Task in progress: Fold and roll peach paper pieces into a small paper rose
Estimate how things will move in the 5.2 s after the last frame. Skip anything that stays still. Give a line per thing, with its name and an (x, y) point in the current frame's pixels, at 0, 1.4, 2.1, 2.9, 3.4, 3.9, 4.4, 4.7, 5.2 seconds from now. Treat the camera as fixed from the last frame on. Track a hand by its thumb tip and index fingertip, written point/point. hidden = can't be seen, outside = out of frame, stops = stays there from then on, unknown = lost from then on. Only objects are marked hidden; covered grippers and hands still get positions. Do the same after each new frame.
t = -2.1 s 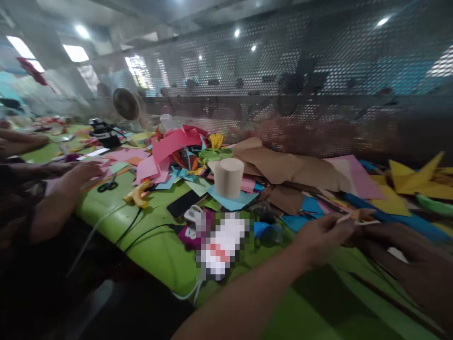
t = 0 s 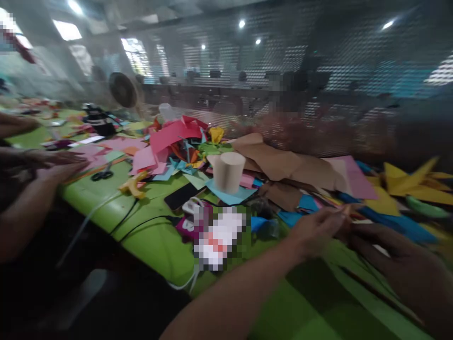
layered peach paper petal roll: (347, 214) (349, 217) (349, 218) (373, 243) (377, 248) (378, 254) (380, 257) (372, 248) (379, 246)
left hand: (346, 216)/(354, 225) (346, 213)/(354, 209) (354, 231)/(358, 220) (350, 248)/(362, 227) (355, 254)/(365, 233) (354, 259)/(370, 238) (352, 264)/(376, 232) (360, 256)/(359, 244) (373, 260)/(371, 238)
right hand: (353, 238)/(348, 235) (350, 236)/(348, 239) (360, 232)/(354, 225) (367, 243)/(365, 235) (373, 242)/(362, 233) (375, 244)/(364, 244) (373, 244)/(359, 243) (369, 245)/(361, 241) (372, 245)/(369, 248)

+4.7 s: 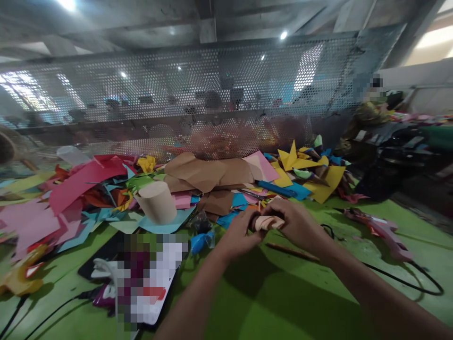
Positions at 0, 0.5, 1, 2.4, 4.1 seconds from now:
layered peach paper petal roll: (268, 223) (271, 219) (270, 228) (278, 237) (245, 282)
small rolled paper rose core: hidden (257, 224) (255, 227) (236, 210) (257, 218)
pink hot glue gun: (379, 230) (379, 230) (379, 230) (379, 230) (376, 221)
left hand: (266, 232)/(265, 222) (270, 232)/(270, 214) (271, 237)/(267, 224) (247, 210)/(243, 208) (269, 230)/(262, 211)
right hand: (269, 220)/(264, 220) (271, 219)/(271, 222) (268, 221)/(263, 220) (281, 234)/(275, 230) (377, 235)/(368, 223)

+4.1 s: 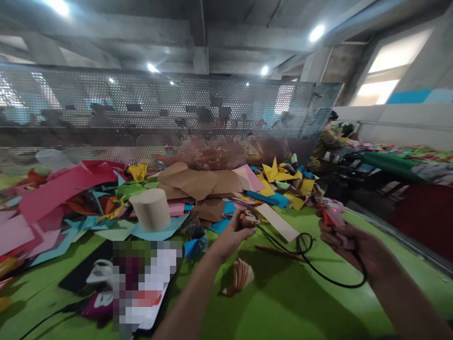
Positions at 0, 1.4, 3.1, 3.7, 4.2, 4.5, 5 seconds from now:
pink hot glue gun: (334, 219) (275, 218) (278, 222) stops
left hand: (258, 229)/(252, 214) (264, 234)/(260, 224) (260, 230)/(252, 222) stops
right hand: (335, 229)/(329, 221) (264, 230)/(263, 233) (273, 234)/(280, 242) (272, 234)/(275, 242) (274, 234)/(274, 235) (276, 236)/(272, 234) (276, 236)/(276, 239)

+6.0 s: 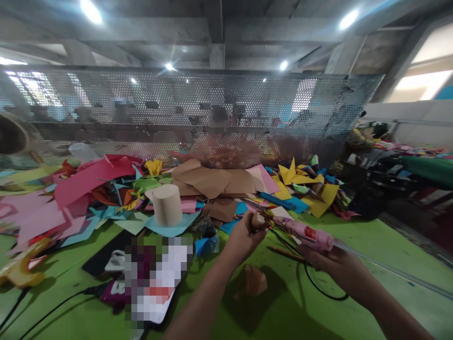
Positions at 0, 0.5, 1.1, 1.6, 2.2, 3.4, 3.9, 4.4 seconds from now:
layered peach paper petal roll: (254, 280) (254, 280) (254, 280) (254, 280) (257, 271) hidden (273, 212) (270, 215)
small rolled paper rose core: (258, 221) (257, 220) (257, 220) (249, 211) (242, 208) (259, 219) stops
pink hot glue gun: (306, 234) (308, 234) (384, 245) (372, 244) stops
left hand: (267, 232)/(262, 224) (266, 229)/(260, 221) (270, 228)/(259, 215) (263, 221)/(256, 210) (257, 217)/(251, 212) (267, 223)/(262, 221) (267, 226)/(264, 221) (265, 227)/(266, 221)
right hand: (296, 246)/(291, 243) (299, 246)/(299, 251) (372, 232)/(372, 247) (347, 252)/(345, 250) (261, 276)/(261, 279) unknown

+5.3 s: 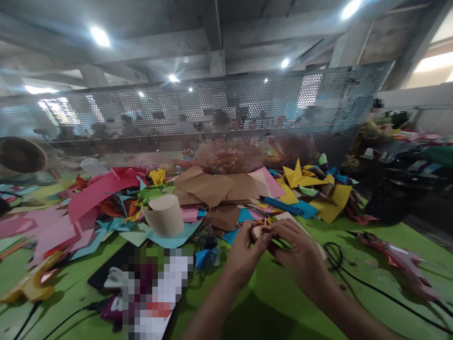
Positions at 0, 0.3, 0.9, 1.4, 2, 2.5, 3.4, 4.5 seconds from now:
layered peach paper petal roll: (260, 231) (258, 228) (259, 229) (259, 229) (258, 228) (255, 226) (255, 225) (257, 232)
left hand: (269, 233)/(266, 232) (264, 228)/(262, 233) (261, 226)/(263, 230) (263, 229)/(262, 232) (259, 226)/(260, 230) (259, 227)/(258, 231) (251, 218)/(260, 219) (265, 234)/(257, 223)
right hand: (268, 236)/(264, 239) (265, 237)/(261, 233) (272, 234)/(263, 234) (273, 233)/(265, 233) (273, 233)/(263, 235) (273, 231)/(261, 234) (267, 224)/(266, 223) (262, 225)/(268, 234)

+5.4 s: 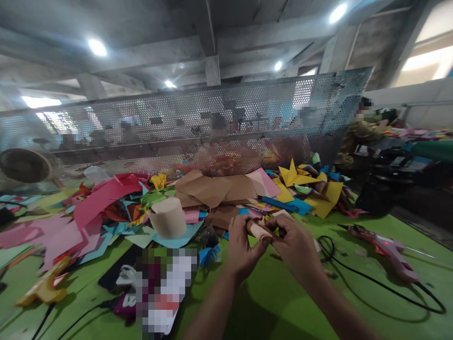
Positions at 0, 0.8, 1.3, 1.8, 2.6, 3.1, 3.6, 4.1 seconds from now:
layered peach paper petal roll: (259, 230) (262, 234) (263, 235) (264, 235) stops
left hand: (267, 234)/(256, 221) (270, 238)/(260, 225) (272, 238)/(262, 226) (273, 239)/(263, 227) (279, 244)/(266, 233) (279, 246)/(266, 234) (280, 246)/(267, 234) (276, 242)/(265, 232)

